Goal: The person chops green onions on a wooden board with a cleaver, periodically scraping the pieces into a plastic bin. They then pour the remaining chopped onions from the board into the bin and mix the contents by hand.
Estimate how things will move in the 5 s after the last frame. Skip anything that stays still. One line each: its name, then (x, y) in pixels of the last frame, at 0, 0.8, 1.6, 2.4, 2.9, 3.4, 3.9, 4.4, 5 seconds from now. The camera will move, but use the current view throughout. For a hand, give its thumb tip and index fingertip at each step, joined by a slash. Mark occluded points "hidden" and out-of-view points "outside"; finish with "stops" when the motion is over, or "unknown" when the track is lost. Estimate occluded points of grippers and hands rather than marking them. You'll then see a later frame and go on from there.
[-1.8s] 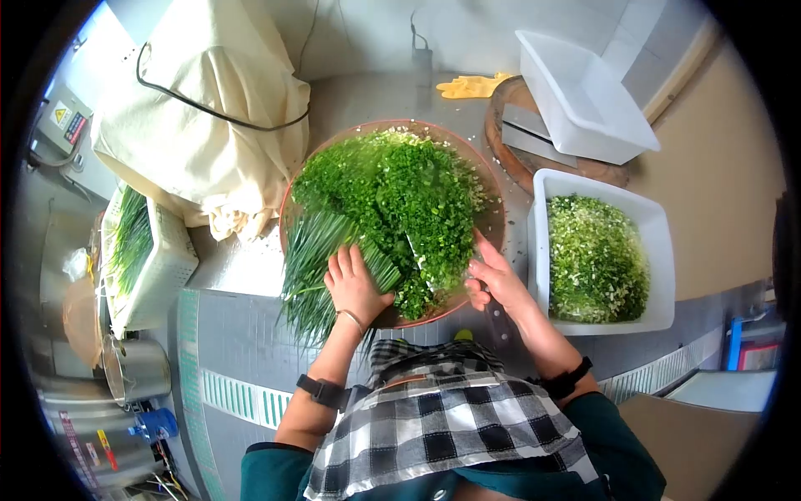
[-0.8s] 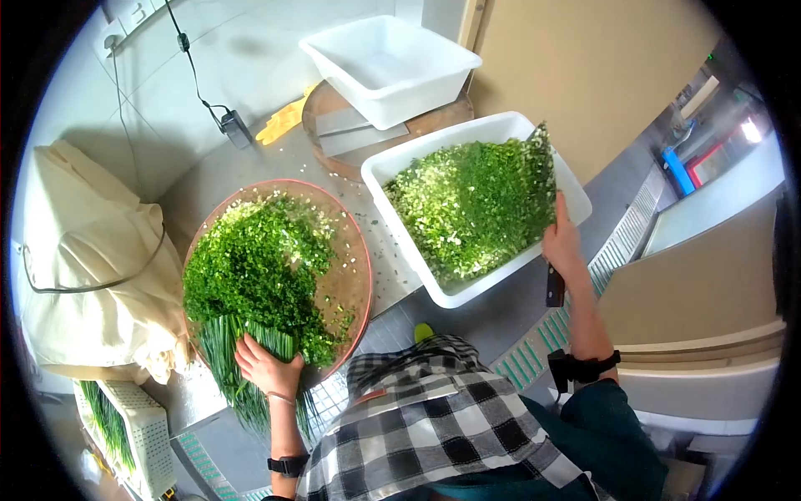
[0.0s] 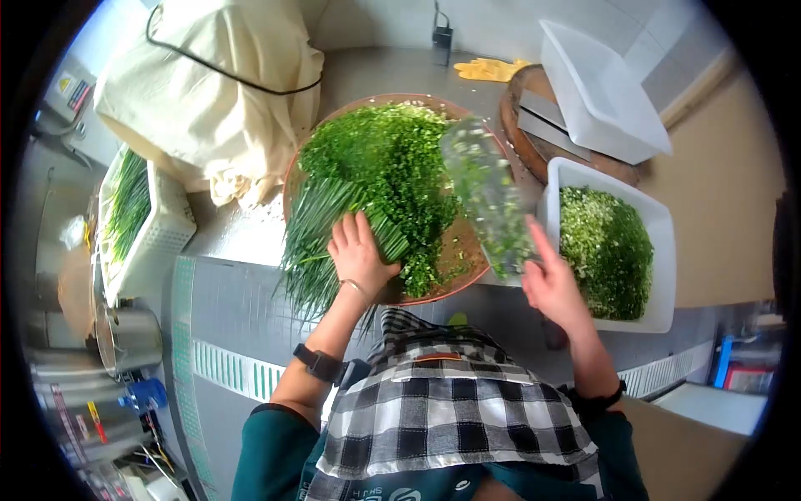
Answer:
steel cleaver: (488, 200) (359, 164) (354, 157) (335, 162) (329, 164) (314, 169) (312, 171) (340, 170) (335, 169)
bunch of green onions: (335, 238) (342, 243) (361, 236) (361, 238) (357, 234) (359, 237) stops
left hand: (391, 261)/(356, 208) (326, 216)/(317, 199) (323, 187)/(307, 188) (316, 188)/(314, 195) (316, 190)/(313, 191) (318, 191)/(314, 191) (319, 192)/(317, 192) stops
right hand: (528, 266)/(528, 220) (431, 205)/(412, 172) (428, 191)/(402, 165) (407, 177)/(392, 158) (385, 174)/(392, 171) (364, 176)/(372, 173) (366, 182)/(373, 179) (400, 174)/(410, 167) (395, 169)/(405, 163)

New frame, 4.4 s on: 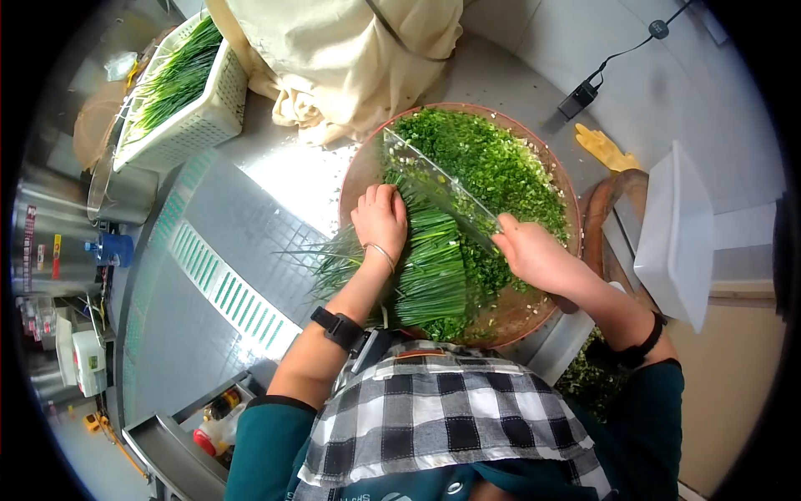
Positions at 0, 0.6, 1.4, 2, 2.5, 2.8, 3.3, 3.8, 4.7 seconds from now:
steel cleaver: (438, 188) (434, 185) (393, 161) (394, 163) (386, 163) (419, 166) (421, 173) (447, 192) (468, 199)
left hand: (396, 192)/(394, 186) (395, 192)/(392, 186) (394, 192)/(391, 186) (393, 193)/(390, 190) (393, 194)/(390, 189) (397, 191)/(393, 188) (439, 206)/(432, 196) (434, 216)/(434, 211) (437, 223)/(433, 212)
right hand: (496, 235)/(507, 232) (495, 229)/(506, 227) (441, 203)/(452, 206) (443, 196)/(452, 198) (436, 202)/(448, 199) (468, 208)/(479, 210) (475, 223)/(480, 222) (485, 250)/(492, 251) (509, 264)/(520, 265)

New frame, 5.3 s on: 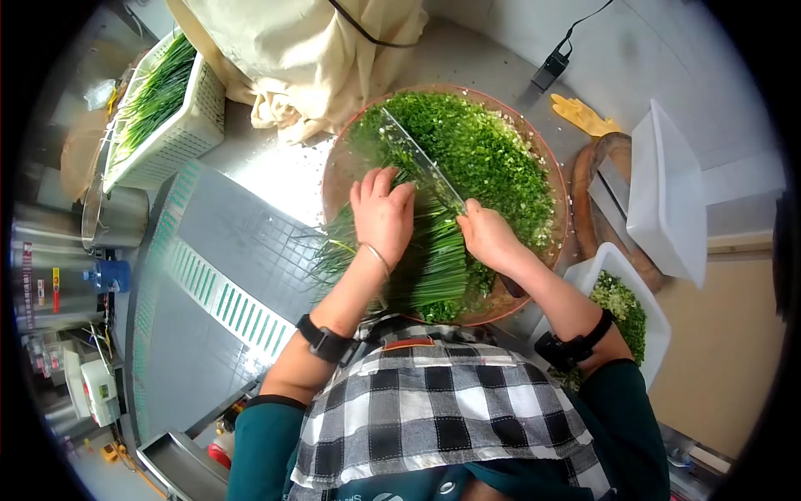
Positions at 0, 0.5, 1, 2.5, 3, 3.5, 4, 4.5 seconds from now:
steel cleaver: (422, 158) (425, 155) (380, 146) (382, 151) (383, 157) (407, 149) (405, 157) (426, 174)
left hand: (407, 195)/(407, 184) (390, 175)/(384, 161) (385, 181)/(383, 178) (383, 182)/(380, 177) (382, 184)/(379, 180) (392, 178)/(387, 173) (411, 204)/(406, 196) (408, 203)/(408, 196)
right hand: (459, 216)/(471, 212) (483, 217)/(470, 176) (451, 205)/(430, 173) (446, 190)/(421, 158) (457, 194)/(428, 167) (468, 194)/(450, 160) (467, 224)/(452, 186) (481, 236)/(466, 197)

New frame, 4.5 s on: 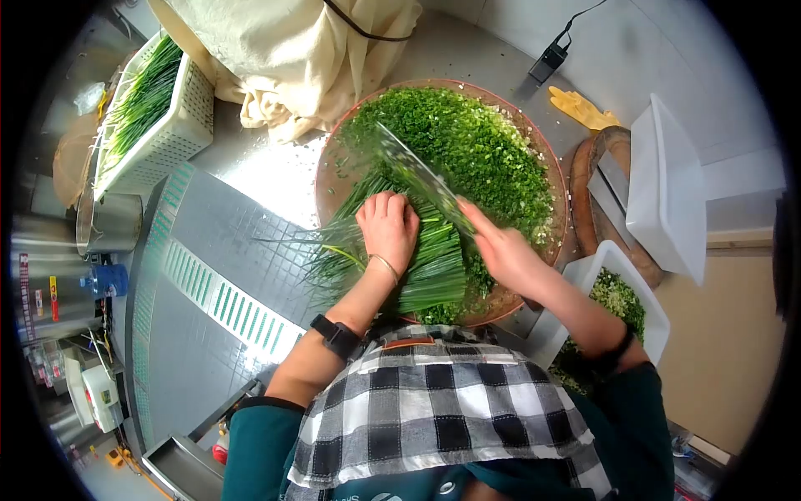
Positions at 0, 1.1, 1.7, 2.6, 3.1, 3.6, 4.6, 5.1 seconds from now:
steel cleaver: (423, 175) (415, 172) (395, 158) (406, 159) (410, 165) (412, 159) (418, 167) (456, 206)
bunch of green onions: (398, 250) (398, 252) (398, 252) (404, 257) (402, 256) (387, 240) (385, 231) (384, 226)
left hand: (404, 204)/(405, 197) (403, 205)/(402, 198) (403, 205)/(402, 200) (396, 193)/(396, 184) (373, 179)/(365, 168) (419, 299)/(418, 233) (444, 271)/(421, 198) (440, 261)/(423, 204)
right hand: (481, 238)/(464, 199) (472, 236)/(456, 196) (459, 225)/(443, 186) (468, 221)/(451, 182) (470, 221)/(455, 182) (473, 217)/(459, 182) (484, 232)/(467, 196) (506, 276)/(500, 233)

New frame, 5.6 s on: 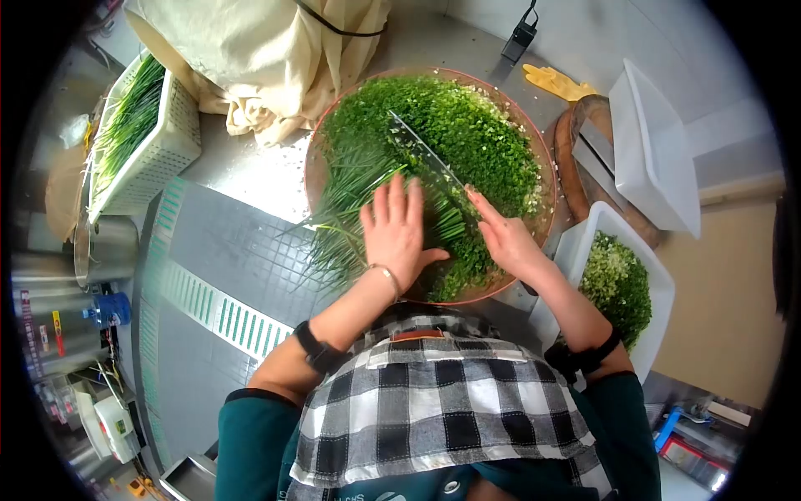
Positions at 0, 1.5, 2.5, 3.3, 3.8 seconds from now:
steel cleaver: (427, 155) (444, 167) (408, 146) (431, 167) (415, 157)
left hand: (436, 248)/(413, 178) (428, 235)/(412, 190) (417, 242)/(401, 189) stops
right hand: (481, 223)/(472, 184) (504, 243)/(491, 195) (458, 220)/(449, 179) (484, 247)/(478, 198) (466, 225)/(458, 179)

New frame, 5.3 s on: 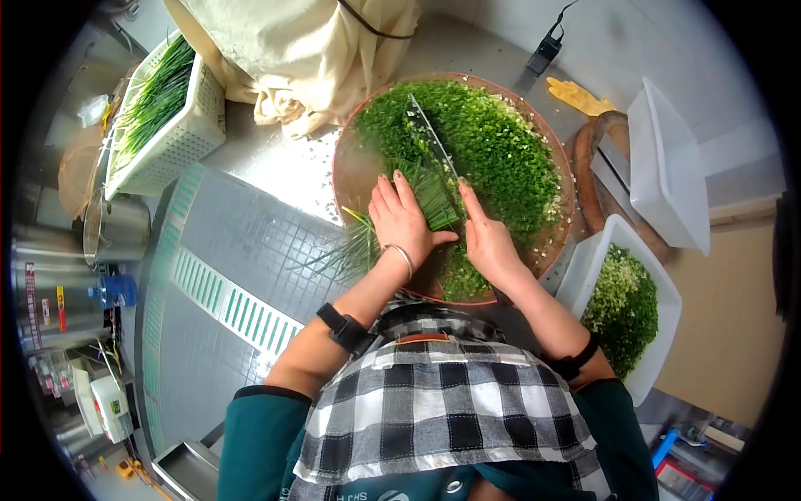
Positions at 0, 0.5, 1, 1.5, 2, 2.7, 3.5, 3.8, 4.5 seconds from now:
steel cleaver: (433, 140) (455, 154) (419, 136) (419, 146) (448, 165) (442, 156) (433, 170) (402, 142) (392, 144)
left hand: (446, 232)/(395, 169) (420, 212)/(397, 169) (408, 197)/(399, 170) (420, 216)/(397, 169) (425, 220)/(393, 168) stops
right hand: (469, 221)/(466, 177) (507, 239)/(504, 188) (470, 206)/(458, 164) (474, 222)/(459, 181) (513, 252)/(504, 198) (506, 229)/(500, 175) (490, 233)/(476, 185) (459, 199)/(443, 158) (455, 211)/(435, 166)

